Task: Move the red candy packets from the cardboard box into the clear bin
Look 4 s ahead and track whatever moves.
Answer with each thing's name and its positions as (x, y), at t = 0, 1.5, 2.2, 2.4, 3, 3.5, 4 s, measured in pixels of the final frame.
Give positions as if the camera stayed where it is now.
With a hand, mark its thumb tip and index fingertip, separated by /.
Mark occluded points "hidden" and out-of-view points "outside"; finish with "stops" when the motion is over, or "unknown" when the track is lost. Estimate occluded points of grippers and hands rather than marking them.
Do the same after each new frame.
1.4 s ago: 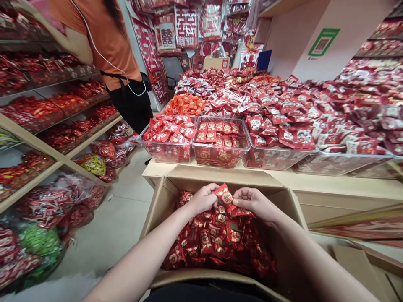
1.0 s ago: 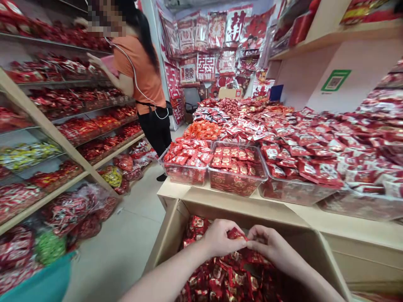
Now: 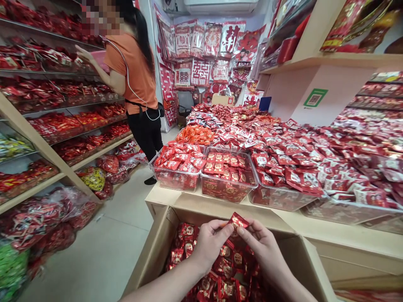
red candy packet: hidden hidden hidden hidden (246, 248) (256, 264) (244, 234)
left hand: (232, 227)/(236, 225) (209, 295)/(215, 260) outside/(217, 279) (220, 276)/(216, 267) (232, 226)/(234, 237) (231, 223)/(232, 223) (232, 225)/(234, 219)
right hand: (239, 230)/(238, 226) (233, 231)/(230, 231) (226, 286)/(219, 270) (228, 273)/(221, 261) (244, 255)/(241, 237) (248, 248)/(243, 240) (254, 236)/(253, 226)

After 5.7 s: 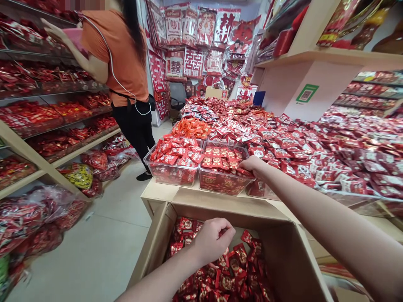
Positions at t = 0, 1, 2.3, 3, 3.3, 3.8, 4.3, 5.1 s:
red candy packet: hidden (240, 218) (228, 220) (238, 220) (236, 220) (225, 212) (242, 168) hidden
left hand: (233, 230)/(234, 239) (242, 227)/(245, 230) (222, 206)/(219, 196) (236, 219)/(237, 218) (238, 223)/(235, 222) (217, 199)/(217, 202) (225, 213)/(225, 216) (205, 289)/(207, 253)
right hand: (233, 164)/(237, 161) (244, 206)/(243, 212) (239, 250)/(239, 247) (244, 218)/(238, 228) (240, 226)/(235, 226) (246, 218)/(235, 210) (246, 167)/(244, 170) (224, 291)/(216, 272)

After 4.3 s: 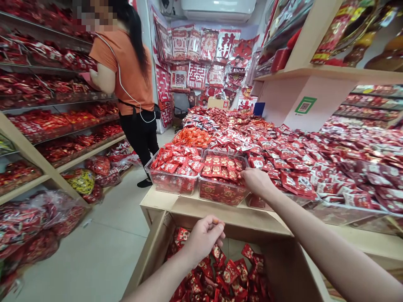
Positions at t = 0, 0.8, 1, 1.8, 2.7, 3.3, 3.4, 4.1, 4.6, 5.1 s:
red candy packet: hidden hidden hidden hidden (232, 228) (228, 224) (228, 229) (251, 224) (254, 190) (216, 176)
red candy packet: hidden hidden hidden hidden hidden (219, 267) (221, 270) (225, 278) (226, 274) (228, 282)
left hand: (223, 223)/(223, 228) outside/(205, 267) outside/(205, 276) (208, 272)/(211, 255) unknown
right hand: (245, 177)/(243, 180) outside/(214, 289) outside/(207, 279) unknown

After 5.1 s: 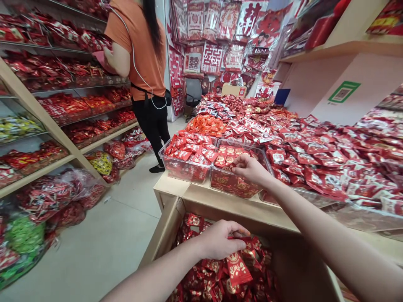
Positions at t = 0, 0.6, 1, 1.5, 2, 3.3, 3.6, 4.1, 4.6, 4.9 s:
red candy packet: (246, 240) (244, 236) (243, 233) (245, 218) (258, 164) (232, 161) (233, 162) (239, 165) hidden hidden
red candy packet: (237, 268) (237, 265) (237, 253) (236, 237) (228, 241) (224, 230) (222, 226) (229, 190) (246, 211) (248, 226)
left hand: (245, 246)/(250, 235) (244, 243)/(248, 234) (243, 230)/(243, 221) (242, 215)/(239, 208) (242, 217)/(239, 212) (229, 205)/(228, 202) (224, 198)/(222, 196) (223, 168)/(222, 168) (245, 191)/(243, 188) (246, 218)/(238, 215)
right hand: (233, 169)/(233, 164) (231, 170)/(232, 173) (235, 167)/(237, 172) (251, 222)/(248, 225) (262, 174)/(256, 168) (232, 161)/(228, 160) (233, 162)/(228, 162) (238, 165)/(233, 165) (248, 207)/(245, 209) (252, 226)/(250, 224)

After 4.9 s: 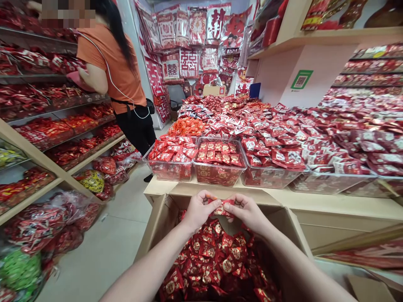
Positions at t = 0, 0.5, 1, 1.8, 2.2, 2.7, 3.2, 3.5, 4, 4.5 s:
red candy packet: hidden hidden hidden (223, 204) (228, 206) (230, 200) (231, 199) (240, 183) (225, 162) (225, 161)
left hand: (221, 202)/(216, 200) (213, 241)/(215, 229) (209, 246)/(214, 232) (224, 205)/(225, 194) (231, 218)/(228, 190) (225, 206)/(232, 202) (226, 207)/(230, 203) (223, 207)/(224, 203) (223, 209)/(224, 207) (225, 214)/(226, 210)
right hand: (225, 206)/(226, 206) (247, 235)/(245, 237) (236, 254)/(226, 236) (233, 215)/(222, 212) (232, 206)/(229, 197) (234, 212)/(226, 204) (230, 206)/(232, 197) (241, 184)/(241, 182) (226, 165)/(225, 165) (227, 164)/(223, 163)

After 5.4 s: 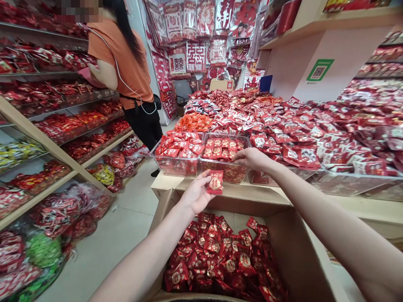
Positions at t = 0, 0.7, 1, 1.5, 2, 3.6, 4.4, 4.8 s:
red candy packet: (215, 182) (222, 227) hidden hidden hidden hidden hidden hidden
left hand: (212, 177)/(211, 171) (221, 233)/(230, 224) (228, 202)/(235, 200) (231, 161)/(231, 163) (230, 161)/(227, 165) (223, 213)/(232, 216) (234, 209)/(235, 208) (237, 223)/(240, 213)
right hand: (237, 162)/(233, 162) (237, 162)/(233, 162) (236, 161)/(231, 159) (237, 159)/(234, 157) (234, 158)/(239, 163) (251, 226)/(253, 225) (238, 223)/(241, 225) (245, 223)/(240, 209)

